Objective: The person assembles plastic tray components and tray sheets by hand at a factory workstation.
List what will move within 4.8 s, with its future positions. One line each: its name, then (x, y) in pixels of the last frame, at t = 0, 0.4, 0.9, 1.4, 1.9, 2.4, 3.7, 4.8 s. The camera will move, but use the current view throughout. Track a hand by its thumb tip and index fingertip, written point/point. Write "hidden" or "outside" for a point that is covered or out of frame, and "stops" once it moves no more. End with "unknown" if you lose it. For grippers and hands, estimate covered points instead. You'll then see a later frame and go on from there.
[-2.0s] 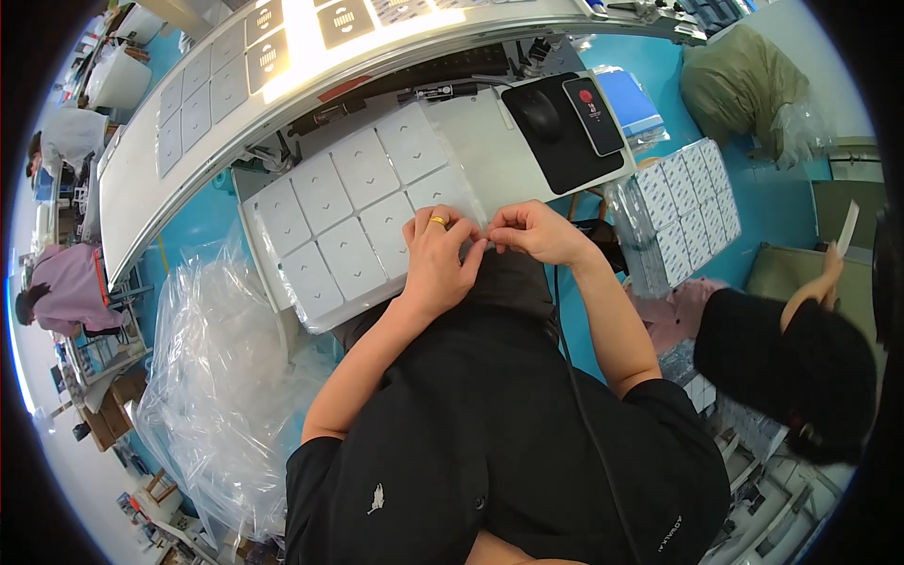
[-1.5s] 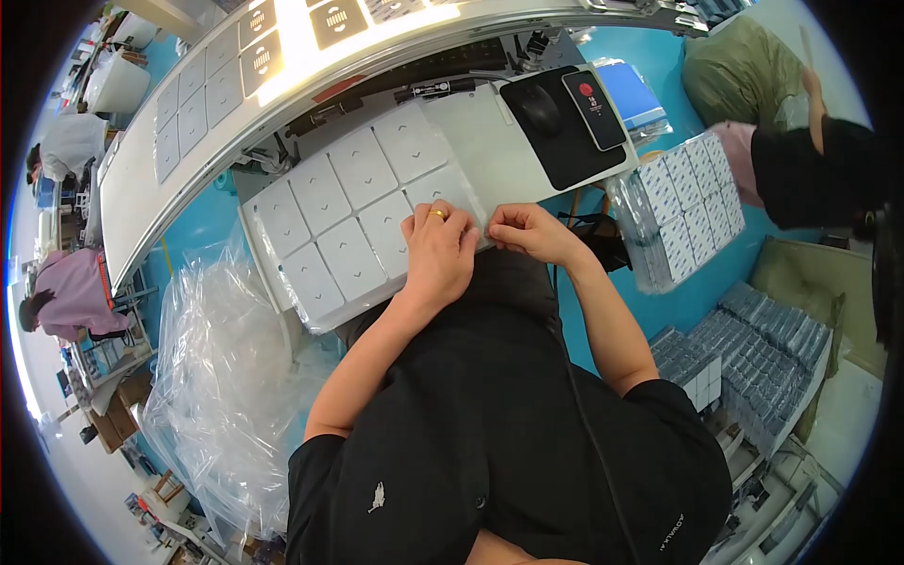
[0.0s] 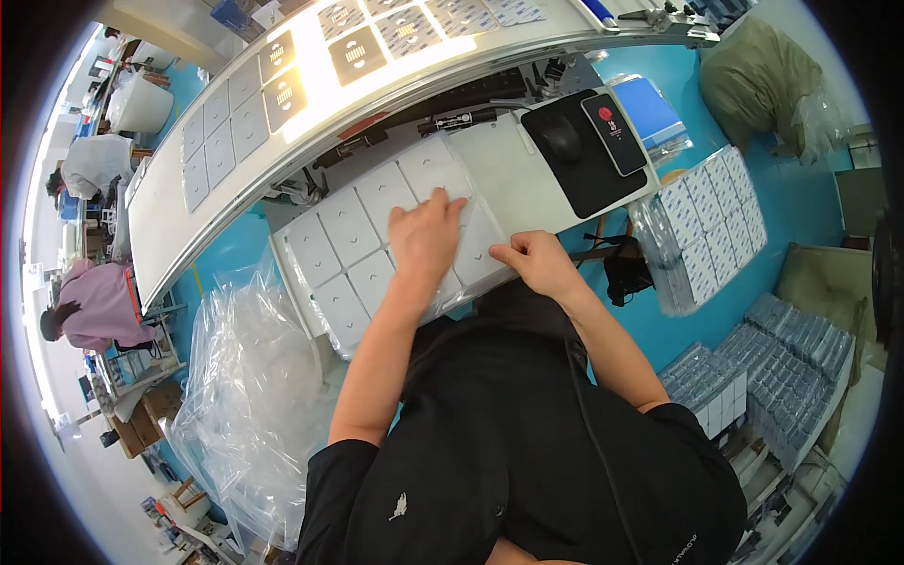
gray eight-panel tray sheet: (388, 243) (388, 243) (388, 243) (388, 243) (388, 243) (388, 243) (391, 263) (201, 182)
clear plastic film: (386, 244) (378, 250) (351, 266) (249, 295) (78, 437) (214, 387) hidden hidden
left hand: (458, 201)/(439, 213) (414, 191)/(397, 205) (373, 192)/(359, 208) (203, 293)/(204, 308) (94, 398)/(96, 393) (242, 359)/(239, 368) (344, 325)/(358, 312) (182, 237)/(182, 236)
right hand: (496, 251)/(525, 266) (472, 233)/(490, 204) (407, 239)/(422, 165) (409, 234)/(421, 168) (417, 224)/(422, 167) (450, 194)/(456, 146) (487, 226)/(480, 207) (495, 235)/(490, 228)

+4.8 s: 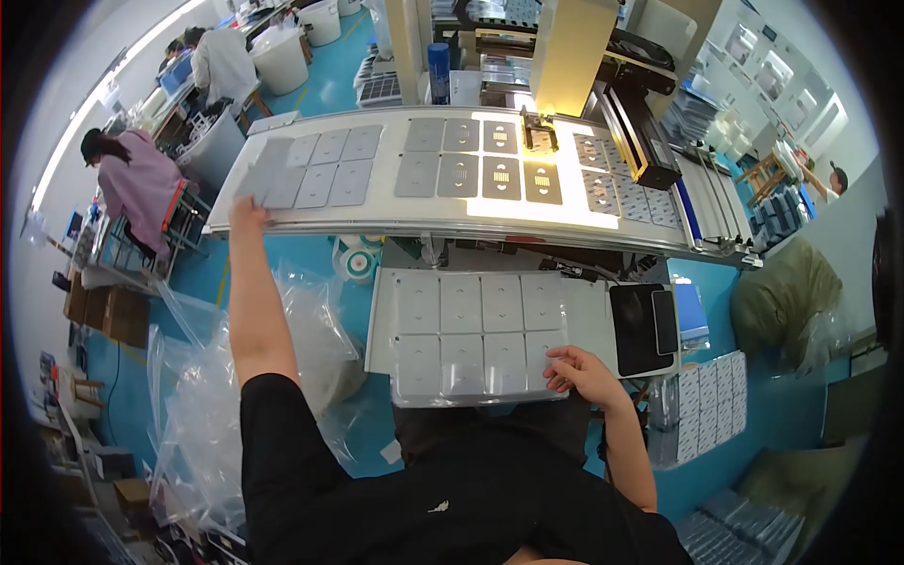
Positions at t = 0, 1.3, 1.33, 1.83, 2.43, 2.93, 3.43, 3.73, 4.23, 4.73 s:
gray eight-panel tray sheet: (311, 168) (301, 154) (303, 153) (352, 156) stops
left hand: (261, 197)/(260, 196) (296, 198)/(253, 201) (296, 197)/(253, 200) (447, 308)/(437, 273) (537, 399)/(543, 361) (546, 398)/(558, 376) (551, 398)/(555, 389) (555, 397)/(557, 386) (558, 391)/(557, 386) (560, 389)/(557, 384)
right hand: (564, 363)/(556, 357) (559, 365)/(557, 354) (559, 365)/(560, 351) (557, 369)/(566, 348) (560, 365)/(561, 369) (563, 383)/(562, 390) (564, 383)/(563, 390) stops

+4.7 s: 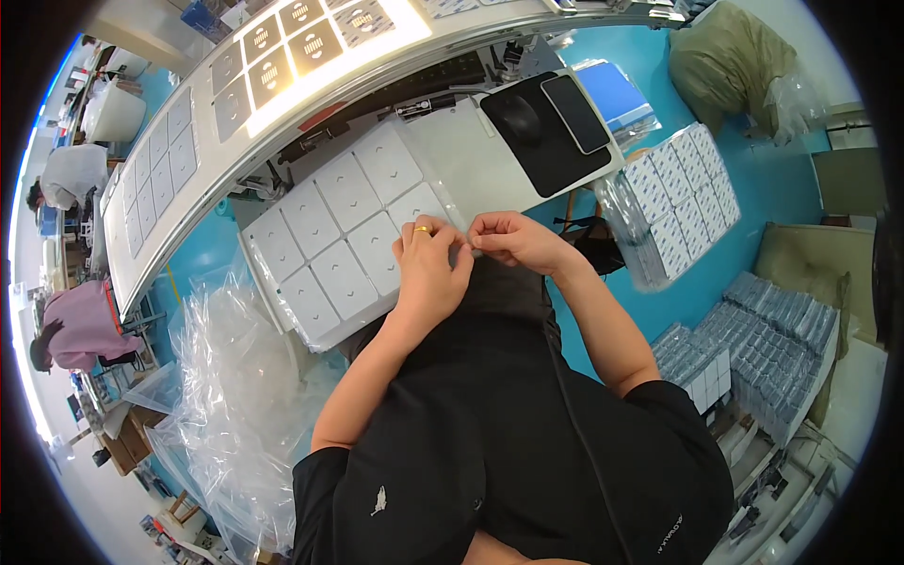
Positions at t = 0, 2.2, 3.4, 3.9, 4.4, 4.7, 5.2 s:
clear plastic film: (349, 237) (356, 233) (338, 244) (320, 266) (162, 348) (100, 331) (215, 379)
left hand: (469, 250)/(462, 246) (399, 218)/(400, 217) (387, 184)/(377, 199) (258, 220)/(260, 231) (107, 395)/(119, 408) (115, 350)/(114, 349) (221, 342)/(211, 346)
right hand: (477, 240)/(481, 248) (460, 243)/(471, 217) (389, 223)/(399, 159) (370, 239)/(378, 170) (358, 246)/(360, 179) (377, 232)/(378, 172) (412, 174)/(417, 128)

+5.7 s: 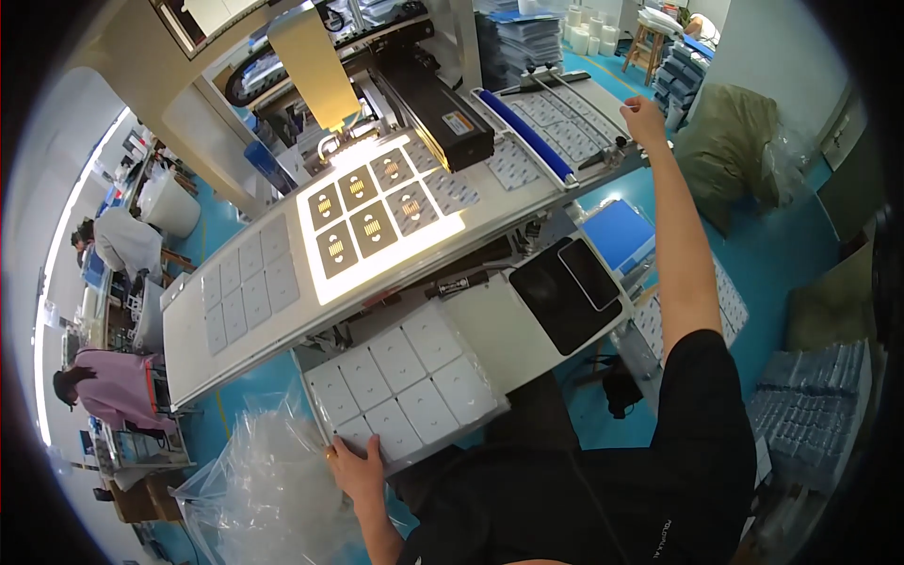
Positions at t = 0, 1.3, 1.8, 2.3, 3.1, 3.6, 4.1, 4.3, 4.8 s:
gray eight-panel tray sheet: (395, 393) (395, 393) (395, 393) (395, 393) (395, 393) (395, 393) (400, 394) (355, 415) (169, 431)
white logo-printed tray sheet: (561, 130) (732, 87) (741, 267) (689, 315) (688, 320) (684, 332) stops
left hand: (377, 441)/(338, 437) (350, 433)/(335, 435) (329, 423)/(326, 428) (345, 422)/(329, 426) (339, 426)/(331, 427) (335, 424)/(332, 428) (365, 453)/(376, 454) (302, 462)/(315, 463) (118, 442)/(128, 437)
right hand: (624, 103)/(630, 101) (760, 58)/(762, 55) (806, 194)/(806, 196) (747, 284)/(746, 285) (745, 287)/(746, 288) (659, 269)/(658, 265) (523, 348)/(523, 342) stops

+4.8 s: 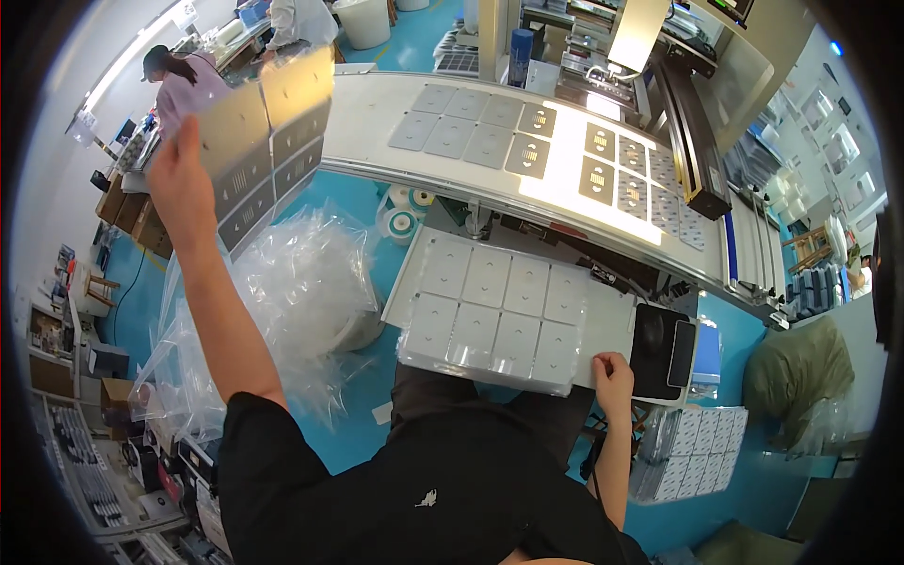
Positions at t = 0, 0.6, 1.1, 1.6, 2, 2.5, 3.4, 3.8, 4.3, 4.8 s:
gray eight-panel tray sheet: (266, 148) (301, 102) (350, 111) (340, 108) (331, 108) (346, 95) stops
left hand: (188, 111)/(200, 119) (266, 119)/(269, 119) (268, 121)/(249, 127) (311, 129)/(285, 131) (308, 137)/(282, 134) (535, 375)/(553, 340) (570, 390)/(583, 359) (570, 387)/(571, 379) (568, 390)/(566, 383) (556, 359)/(553, 355)
right hand: (605, 361)/(607, 360) (602, 364)/(606, 365) (603, 364)/(609, 366) (603, 361)/(609, 365) (600, 353)/(605, 358) (578, 369)/(589, 363) (586, 375)/(589, 372) (584, 382)/(586, 381) (580, 381)/(573, 392) (573, 381)/(568, 391)

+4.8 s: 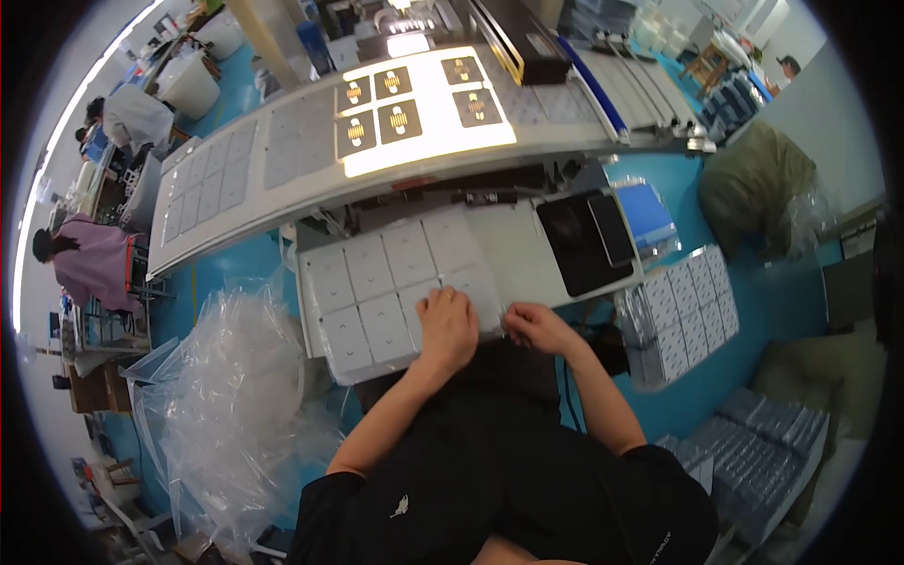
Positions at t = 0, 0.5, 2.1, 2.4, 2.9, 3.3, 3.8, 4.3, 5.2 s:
clear plastic film: (400, 294) (400, 296) (380, 303) (323, 309) (107, 341) (223, 388) hidden hidden hidden
left hand: (476, 309)/(471, 307) (481, 309)/(472, 310) (431, 266)/(425, 270) (295, 263)/(292, 271) (85, 336)/(91, 338) (231, 358)/(221, 361) (390, 342)/(362, 304) (404, 371)/(389, 342) (360, 346)/(359, 338)
right hand: (510, 318)/(511, 330) (497, 320)/(509, 332) (419, 294)/(438, 235) (415, 299)/(436, 236) (423, 293)/(439, 238) (423, 286)/(436, 237) (487, 262)/(491, 242) (479, 272)/(479, 272) (501, 285)/(495, 275)

